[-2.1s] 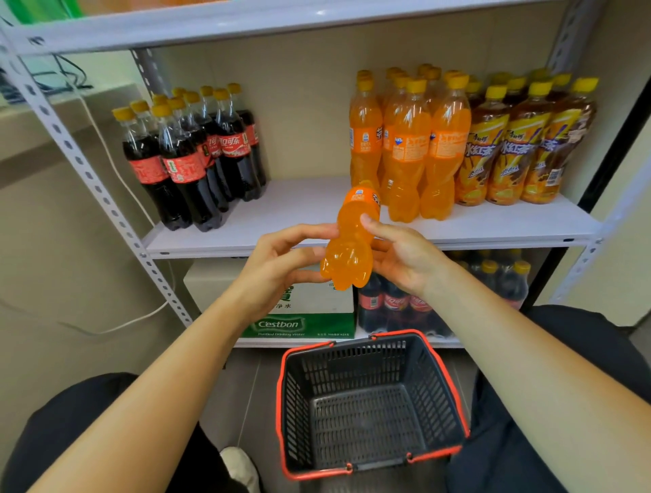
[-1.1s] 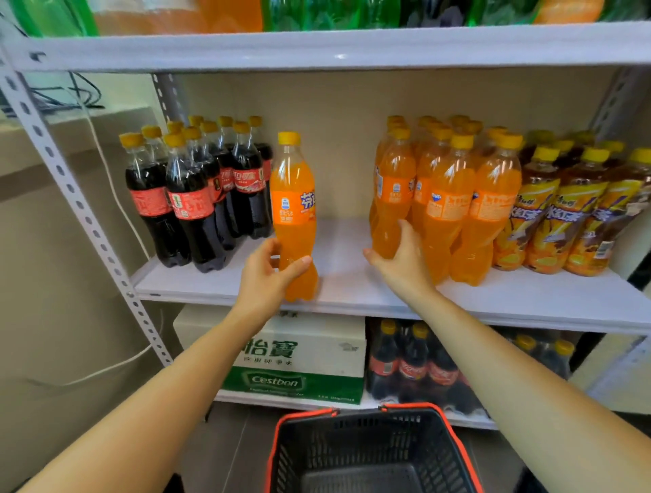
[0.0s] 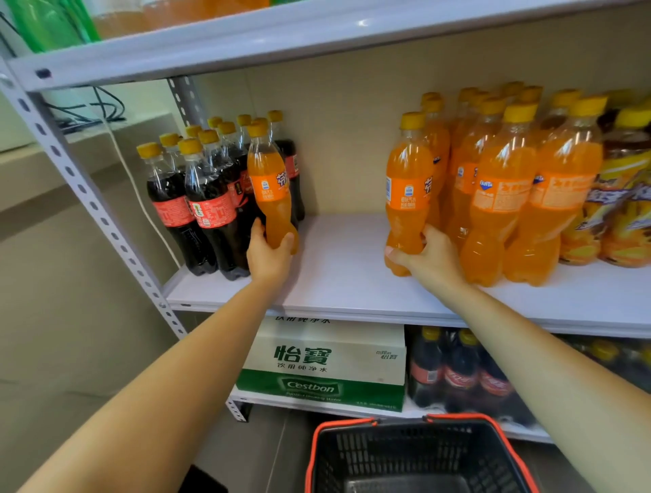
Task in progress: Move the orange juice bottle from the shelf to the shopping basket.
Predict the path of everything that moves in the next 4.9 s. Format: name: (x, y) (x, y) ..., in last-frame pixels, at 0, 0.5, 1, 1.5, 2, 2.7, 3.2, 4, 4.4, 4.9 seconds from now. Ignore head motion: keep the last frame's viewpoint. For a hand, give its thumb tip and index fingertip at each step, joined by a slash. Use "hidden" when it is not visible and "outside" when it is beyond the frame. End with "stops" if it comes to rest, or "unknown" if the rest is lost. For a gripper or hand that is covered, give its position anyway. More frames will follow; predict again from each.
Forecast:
orange Fanta bottle: (272, 191) (271, 191) (311, 177) (315, 166) stops
orange Fanta bottle: (408, 196) (428, 212) (412, 195) (412, 194) (405, 222) (388, 312) (389, 319) (403, 327) (417, 336) (424, 339)
left hand: (289, 233)/(262, 218) (296, 230)/(268, 211) (321, 213)/(304, 198) (328, 211)/(310, 189) (379, 234)/(380, 215) (392, 290)/(380, 268) (383, 284)/(379, 269) (392, 292)/(380, 243) (390, 279)/(386, 251) (369, 264)/(378, 254)
right hand: (387, 250)/(397, 235) (402, 264)/(416, 236) (390, 248)/(401, 226) (391, 247)/(402, 223) (394, 281)/(399, 253) (369, 361)/(383, 322) (375, 359)/(385, 324) (388, 338)/(397, 296) (394, 347)/(408, 296) (399, 349)/(412, 298)

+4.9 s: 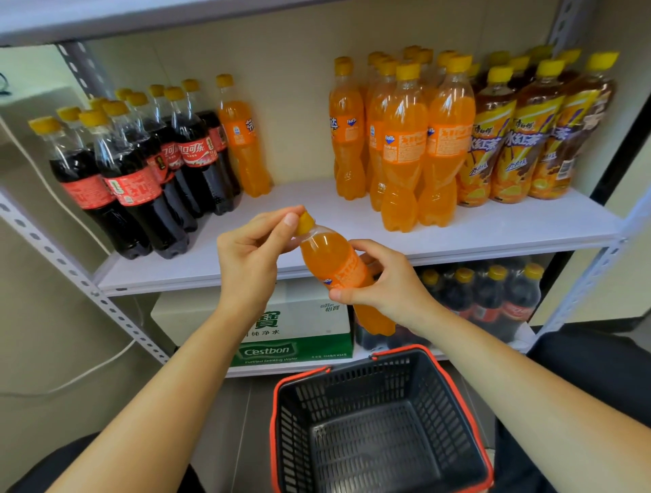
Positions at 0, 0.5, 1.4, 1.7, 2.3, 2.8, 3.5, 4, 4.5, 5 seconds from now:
orange Fanta bottle: (344, 274) (351, 273) (317, 257) (323, 254) (326, 252) (315, 238) (238, 169) (228, 155) stops
orange Fanta bottle: (347, 131) (347, 131) (347, 131) (347, 131) (347, 131) (347, 131) (347, 131) (334, 135) (325, 153) (324, 190)
left hand: (291, 217)/(298, 207) (329, 253)/(326, 207) (319, 306)/(304, 244) (302, 285)/(299, 235) (310, 282)/(292, 269) (327, 289)/(316, 270) (262, 213)/(245, 199) (255, 194)/(233, 185) (251, 194)/(233, 182) (276, 192)/(280, 188)
right hand: (329, 290)/(339, 248) (343, 257)/(338, 248) (327, 242)/(318, 241) (333, 232)/(318, 237) (329, 240)/(323, 237) (308, 260)/(321, 218) (321, 196)/(344, 159) (323, 181)/(345, 160) (319, 199)/(329, 176) (323, 236)/(329, 222)

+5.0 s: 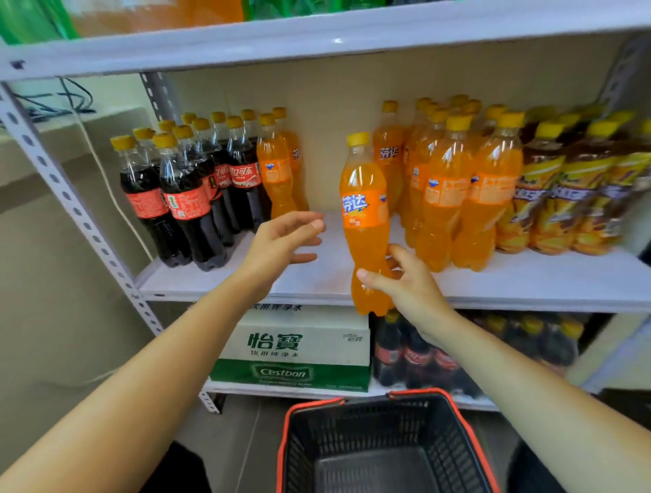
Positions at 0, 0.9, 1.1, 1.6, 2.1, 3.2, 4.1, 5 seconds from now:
orange Fanta bottle: (366, 226) (344, 338) (344, 336) (342, 336) (343, 345) (351, 367) (355, 371) (355, 374)
left hand: (318, 222)/(322, 218) (345, 312)/(329, 287) (333, 296)/(333, 285) (330, 300)/(320, 278) (321, 298)/(328, 285) (352, 317)/(337, 300) (346, 327)/(353, 305) (337, 316)/(344, 286)
right hand: (358, 268)/(365, 255) (333, 354)/(356, 332) (341, 353)/(351, 328) (352, 339)/(337, 328) (356, 335)/(338, 328) (327, 382)/(347, 332) (343, 382)/(347, 332) (345, 365)/(346, 335)

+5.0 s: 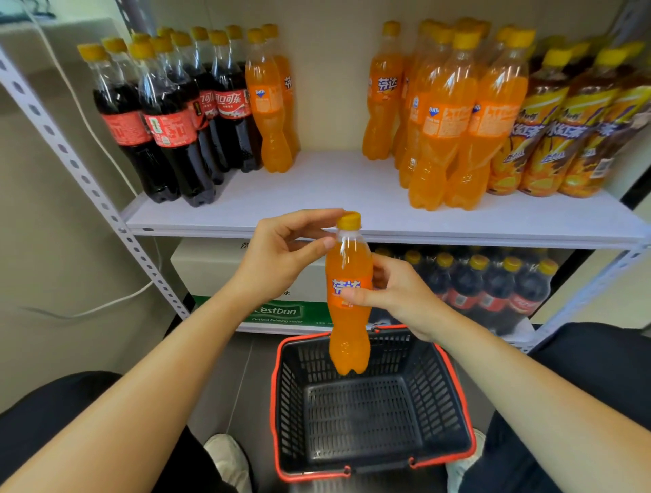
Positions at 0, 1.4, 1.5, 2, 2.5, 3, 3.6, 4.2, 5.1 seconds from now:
orange Fanta bottle: (349, 294) (397, 222) (395, 224) (392, 222) (340, 181) (255, 115) (257, 113) stops
orange Fanta bottle: (384, 92) (384, 92) (384, 92) (384, 92) (384, 92) (384, 92) (371, 97) (362, 122) (346, 238)
left hand: (332, 242)/(340, 213) (352, 250)/(355, 202) (345, 235)/(353, 202) (346, 255)/(345, 225) (346, 240)/(338, 222) (282, 164)/(264, 156) (279, 160)/(254, 149) (282, 166)/(259, 150) (348, 207)/(327, 204)
right hand: (339, 289)/(339, 264) (426, 205)/(399, 207) (424, 207)/(397, 208) (398, 219)/(399, 199) (357, 174)/(360, 158) (351, 157)/(372, 139) (354, 135)/(374, 128) (343, 166)/(355, 149) (329, 288)/(356, 250)

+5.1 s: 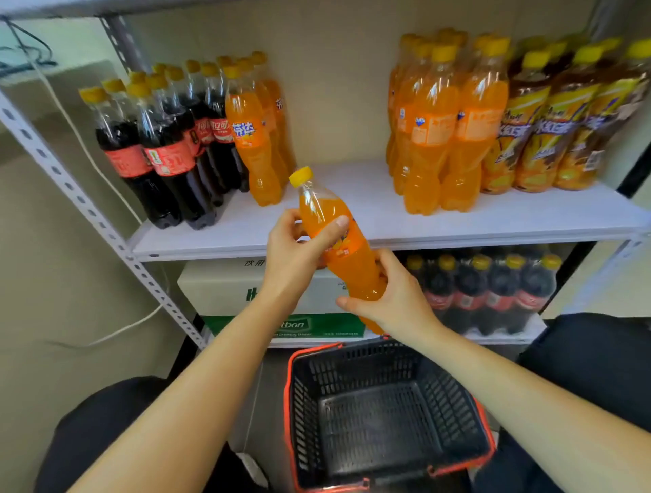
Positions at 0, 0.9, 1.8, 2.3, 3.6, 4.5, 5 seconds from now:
orange Fanta bottle: (343, 251) (344, 269) (351, 268) (359, 269) (361, 284) (414, 240) (415, 236)
left hand: (343, 220)/(323, 218) (330, 237)/(323, 215) (352, 241)/(332, 212) (344, 244)/(330, 207) (335, 253)/(347, 242) (353, 284)/(353, 234) (356, 256)/(352, 234)
right hand: (332, 299)/(355, 260) (346, 301)/(342, 273) (341, 300)/(361, 256) (345, 301)/(361, 252) (348, 312)/(353, 258) (439, 214)/(418, 219) (449, 209)/(415, 218)

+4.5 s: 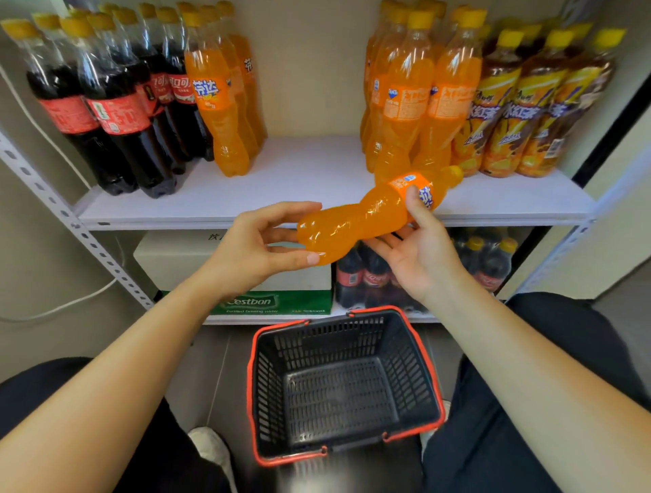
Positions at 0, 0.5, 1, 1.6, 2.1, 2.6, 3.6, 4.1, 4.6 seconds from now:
orange Fanta bottle: (376, 213) (378, 209) (380, 208) (331, 174) (208, 115) (196, 113) (189, 107) stops
orange Fanta bottle: (404, 105) (404, 105) (404, 105) (404, 105) (403, 107) (378, 112) (301, 222) (303, 233) (295, 247)
left hand: (315, 257)/(317, 206) (318, 229)/(315, 205) (299, 245)/(314, 212) (327, 242)/(317, 218) (241, 172)/(217, 159) (231, 162)/(201, 149) (300, 200)/(286, 190) (290, 206)/(294, 194) (286, 210)/(282, 193)
right hand: (405, 190)/(385, 195) (415, 186)/(382, 194) (415, 184)/(388, 189) (358, 169)/(360, 158) (368, 174)/(407, 140) (353, 170)/(384, 152) (294, 268)/(302, 242) (298, 274)/(293, 255) (297, 278)/(297, 251)

